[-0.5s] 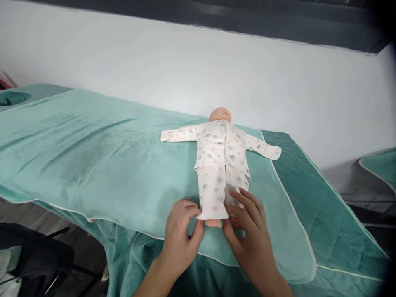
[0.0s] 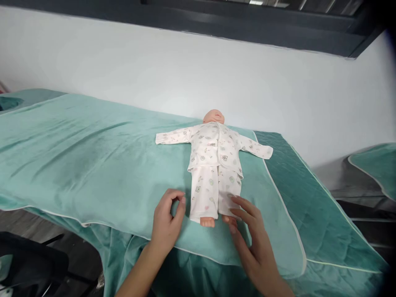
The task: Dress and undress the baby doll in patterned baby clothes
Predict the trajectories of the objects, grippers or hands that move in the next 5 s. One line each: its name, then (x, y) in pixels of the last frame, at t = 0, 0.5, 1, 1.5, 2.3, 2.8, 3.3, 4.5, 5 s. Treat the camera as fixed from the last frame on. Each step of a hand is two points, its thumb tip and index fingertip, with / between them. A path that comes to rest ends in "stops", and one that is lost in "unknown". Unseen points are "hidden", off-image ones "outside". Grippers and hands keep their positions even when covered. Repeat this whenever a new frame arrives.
patterned baby pants: (215, 193) (217, 192) (218, 189) (221, 192) (218, 193) (218, 194) (218, 195) (218, 195) (215, 184)
left hand: (183, 201)/(185, 200) (198, 226)/(202, 214) (216, 211)/(218, 208) (221, 219)/(225, 218) (214, 223)/(214, 206) (201, 228)/(211, 218) (196, 204)/(200, 194) (193, 147)/(194, 149) (205, 140)/(204, 137)
right hand: (234, 227)/(231, 213) (236, 221)/(239, 208) (231, 213)/(237, 209) (241, 220)/(243, 217) (240, 224)/(241, 213) (239, 228)/(241, 214) (254, 211)/(252, 197) (238, 149)/(237, 157) (237, 143)/(228, 147)

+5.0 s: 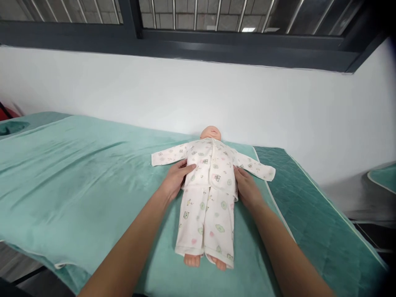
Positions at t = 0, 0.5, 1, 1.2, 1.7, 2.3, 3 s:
left hand: (197, 165)/(197, 160) (190, 165)/(190, 164) (174, 163)/(168, 160) (170, 162)/(164, 159) (161, 160)/(156, 157) (158, 163)/(154, 159) (158, 163)/(153, 158)

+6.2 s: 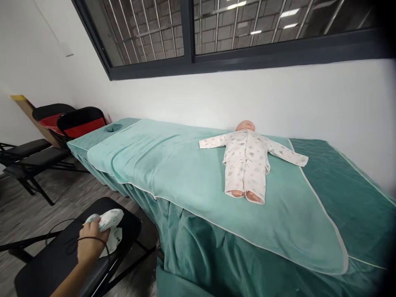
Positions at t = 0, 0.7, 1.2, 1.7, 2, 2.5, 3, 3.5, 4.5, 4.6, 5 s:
white baby clothes with teal print: (108, 229) (177, 223) (232, 219) (278, 204) (326, 179) (336, 212) stops

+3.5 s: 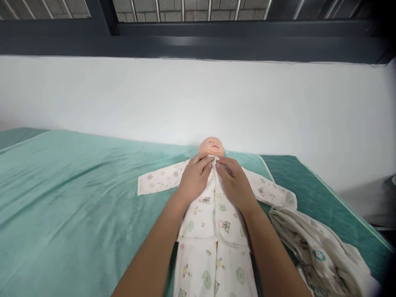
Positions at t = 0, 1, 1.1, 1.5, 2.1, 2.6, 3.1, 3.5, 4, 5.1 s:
left hand: (211, 163)/(217, 158) (213, 179)/(219, 172) (213, 179)/(219, 171) (214, 178)/(220, 171) (214, 179)/(220, 171) (213, 179)/(221, 171) (212, 178)/(220, 171) (212, 178)/(220, 171) (211, 180)/(224, 175) (218, 194)/(222, 196)
right hand: (219, 165)/(214, 162) (229, 187)/(223, 178) (229, 186)/(223, 178) (227, 187)/(220, 179) (226, 188)/(218, 173) (227, 187)/(220, 174) (222, 189)/(222, 171) (222, 190)/(222, 181) (230, 179)/(229, 166) (241, 179)/(238, 178)

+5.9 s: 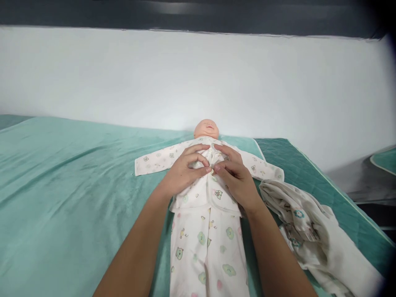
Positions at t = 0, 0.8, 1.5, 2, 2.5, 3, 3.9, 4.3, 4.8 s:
baby doll: (208, 187) (208, 187) (208, 187) (210, 183) (212, 184) (222, 177) (209, 182) (211, 179) (202, 183)
patterned baby shirt: (209, 180) (173, 169) (172, 166) (171, 171) (169, 176) (178, 173) (240, 178) (243, 170) (242, 175)
left hand: (211, 167)/(210, 171) (168, 144)/(167, 143) (165, 151)/(169, 147) (165, 154)/(171, 146) (163, 152)/(167, 147) (155, 153)/(161, 143) (166, 156)/(172, 141) (227, 147)/(232, 146) (235, 157)/(236, 154)
right hand: (216, 167)/(212, 174) (246, 154)/(248, 152) (243, 155)/(242, 148) (177, 155)/(178, 149) (172, 159)/(174, 156) (185, 141)/(186, 141) (238, 154)/(235, 148) (246, 151)/(241, 150) (248, 150)/(243, 153)

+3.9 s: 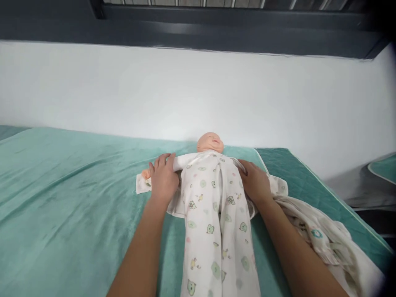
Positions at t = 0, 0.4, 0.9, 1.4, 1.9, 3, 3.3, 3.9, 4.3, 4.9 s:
baby doll: (214, 196) (217, 195) (207, 197) (203, 197) (197, 193) (205, 172) stops
patterned baby shirt: (246, 193) (250, 186) (248, 189) (246, 191) (241, 187) (268, 187) stops
patterned baby pants: (218, 224) (218, 224) (218, 224) (218, 224) (218, 224) (207, 208) (208, 225) (217, 262) (222, 275) (222, 279)
left hand: (171, 171)/(177, 155) (235, 164)/(239, 162) (240, 171)/(241, 167) (241, 173)/(243, 167) (232, 155)/(235, 154) (196, 177)/(200, 157) (194, 183)/(198, 177) (198, 184)/(198, 189) (213, 205)/(200, 192) (205, 199)/(193, 208)
right hand: (243, 168)/(240, 161) (251, 164)/(246, 163) (254, 164)/(248, 166) (253, 164)/(248, 167) (260, 164)/(254, 162) (217, 178)/(213, 159) (236, 178)/(225, 173) (226, 183)/(224, 186) (215, 194)/(224, 197) (223, 197)/(232, 206)

